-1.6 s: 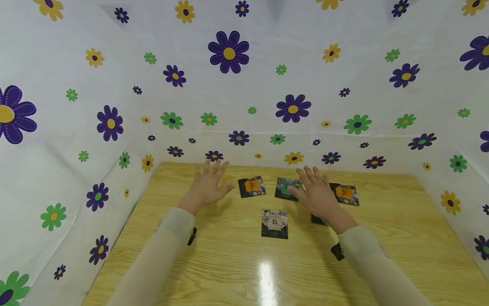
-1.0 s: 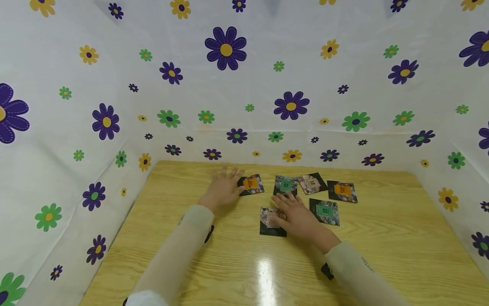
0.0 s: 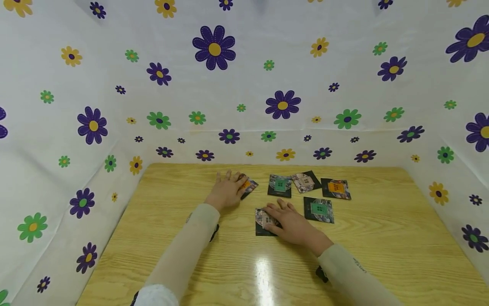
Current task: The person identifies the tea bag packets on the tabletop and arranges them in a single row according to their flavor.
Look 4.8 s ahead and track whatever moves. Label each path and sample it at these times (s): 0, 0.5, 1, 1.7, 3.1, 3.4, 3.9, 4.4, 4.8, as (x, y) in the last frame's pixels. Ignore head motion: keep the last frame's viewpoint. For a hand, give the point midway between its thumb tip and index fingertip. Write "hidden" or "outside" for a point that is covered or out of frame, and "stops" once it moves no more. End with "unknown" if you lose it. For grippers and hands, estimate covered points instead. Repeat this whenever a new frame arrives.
orange-label tea bag packet: (244, 186) (235, 191) (221, 200) (202, 210) (186, 215) stops
left hand: (248, 182) (237, 186) (226, 194) (207, 203) (190, 209) stops

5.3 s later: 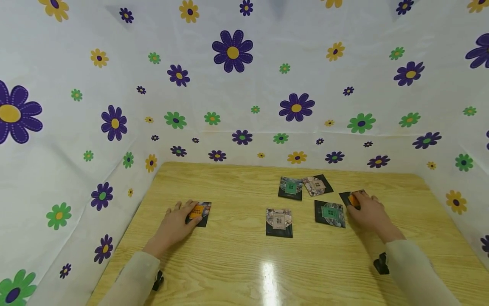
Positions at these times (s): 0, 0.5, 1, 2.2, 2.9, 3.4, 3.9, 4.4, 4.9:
orange-label tea bag packet: (356, 201) (359, 207) (360, 213) (359, 230) (351, 238) (345, 243) (337, 246) (325, 248) (310, 249)
right hand: (349, 198) (354, 207) (355, 211) (351, 226) (346, 233) (339, 238) (332, 242) (321, 244) (307, 245)

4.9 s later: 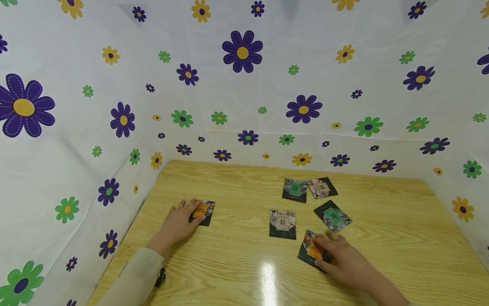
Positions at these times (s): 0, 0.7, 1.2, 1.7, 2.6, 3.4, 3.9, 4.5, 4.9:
orange-label tea bag packet: (315, 251) (295, 257) (272, 254) (259, 244) (242, 227) (232, 220) (227, 217) stops
right hand: (311, 247) (291, 253) (270, 250) (258, 241) (242, 225) (232, 217) (228, 214) unknown

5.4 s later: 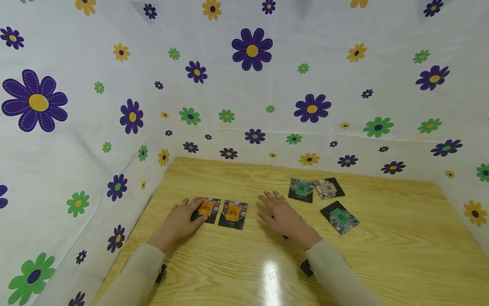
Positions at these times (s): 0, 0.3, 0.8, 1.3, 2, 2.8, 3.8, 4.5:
beige-label tea bag packet: (288, 220) (288, 220) (286, 222) (284, 222) (277, 221) (266, 220) hidden (262, 220)
right hand: (259, 203) (281, 209) (291, 217) (285, 218) (278, 216) (267, 216) unknown

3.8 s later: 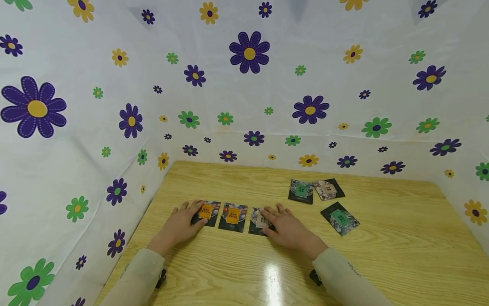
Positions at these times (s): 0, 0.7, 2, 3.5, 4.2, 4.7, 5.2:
beige-label tea bag packet: (329, 190) (329, 190) (333, 192) (369, 216) (361, 238) (346, 242) (335, 240)

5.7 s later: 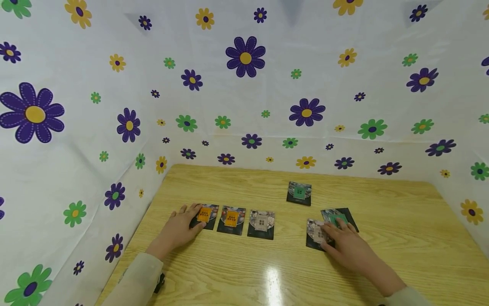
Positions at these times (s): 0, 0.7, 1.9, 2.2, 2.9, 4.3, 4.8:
beige-label tea bag packet: (320, 235) (308, 231) (290, 228) stops
right hand: (318, 233) (308, 229) (290, 224) unknown

